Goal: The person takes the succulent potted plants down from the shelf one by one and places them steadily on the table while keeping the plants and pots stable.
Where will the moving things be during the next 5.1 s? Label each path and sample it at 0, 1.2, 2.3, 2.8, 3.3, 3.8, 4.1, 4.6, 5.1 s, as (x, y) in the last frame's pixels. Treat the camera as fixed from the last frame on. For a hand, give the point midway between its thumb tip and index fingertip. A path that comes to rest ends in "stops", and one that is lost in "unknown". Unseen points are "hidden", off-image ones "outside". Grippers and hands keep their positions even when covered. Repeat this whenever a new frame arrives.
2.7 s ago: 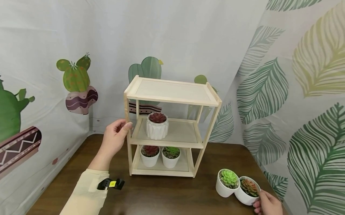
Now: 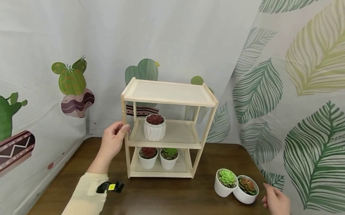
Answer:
left hand: (126, 126) (126, 126) (133, 124) (140, 121) (142, 119) (143, 116) (144, 116) stops
right hand: (258, 186) (228, 131) (211, 116) (207, 114) (205, 115) stops

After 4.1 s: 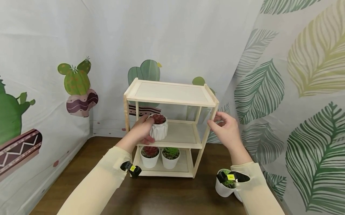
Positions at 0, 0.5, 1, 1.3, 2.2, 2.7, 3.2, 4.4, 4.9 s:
left hand: (146, 115) (147, 116) (149, 116) (149, 116) (150, 117) (150, 117) (151, 118) (154, 119) (152, 121)

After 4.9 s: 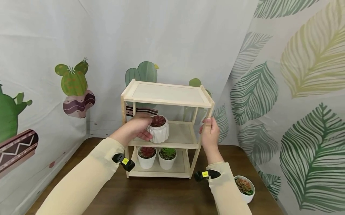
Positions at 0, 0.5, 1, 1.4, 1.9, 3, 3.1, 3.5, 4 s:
red succulent in ribbed white pot: (158, 129) (158, 130) (158, 132) (156, 135) (153, 139) (142, 149) (142, 149) (140, 150) (134, 155)
left hand: (149, 121) (149, 121) (149, 125) (146, 128) (143, 130) (134, 137) (134, 138) (133, 140) (126, 145)
right hand: (202, 120) (202, 121) (202, 123) (201, 126) (201, 127) (198, 122) stops

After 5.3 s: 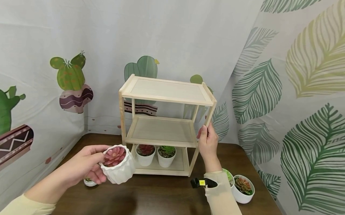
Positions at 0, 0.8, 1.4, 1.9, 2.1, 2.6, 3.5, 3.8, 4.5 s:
red succulent in ribbed white pot: (118, 164) (107, 167) (90, 168) (74, 168) (69, 169) (63, 175) (65, 186) (66, 187) (68, 189)
left hand: (110, 155) (98, 156) (79, 158) (62, 159) (57, 161) (49, 168) (50, 182) (51, 181) (54, 182)

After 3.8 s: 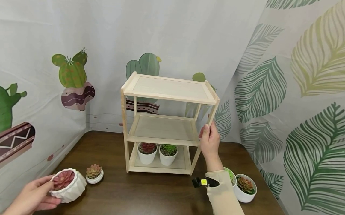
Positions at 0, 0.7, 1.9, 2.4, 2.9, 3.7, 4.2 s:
left hand: (53, 179) (56, 180) (59, 181) (58, 180) (51, 180) (84, 143) (111, 130)
right hand: (202, 120) (202, 119) (202, 120) (201, 120) (202, 121) (201, 124) (205, 139)

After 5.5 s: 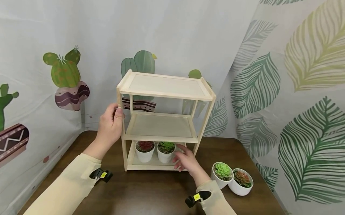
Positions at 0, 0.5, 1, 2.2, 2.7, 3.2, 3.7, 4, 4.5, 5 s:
green succulent in smooth white pot: (166, 152) (166, 152) (166, 152) (164, 153) (166, 153) (164, 157) (165, 163) (169, 167) (180, 169) (192, 166)
right hand: (172, 147) (170, 147) (169, 147) (167, 147) (170, 148) (168, 155) (169, 161) (173, 163) (184, 164) (198, 162)

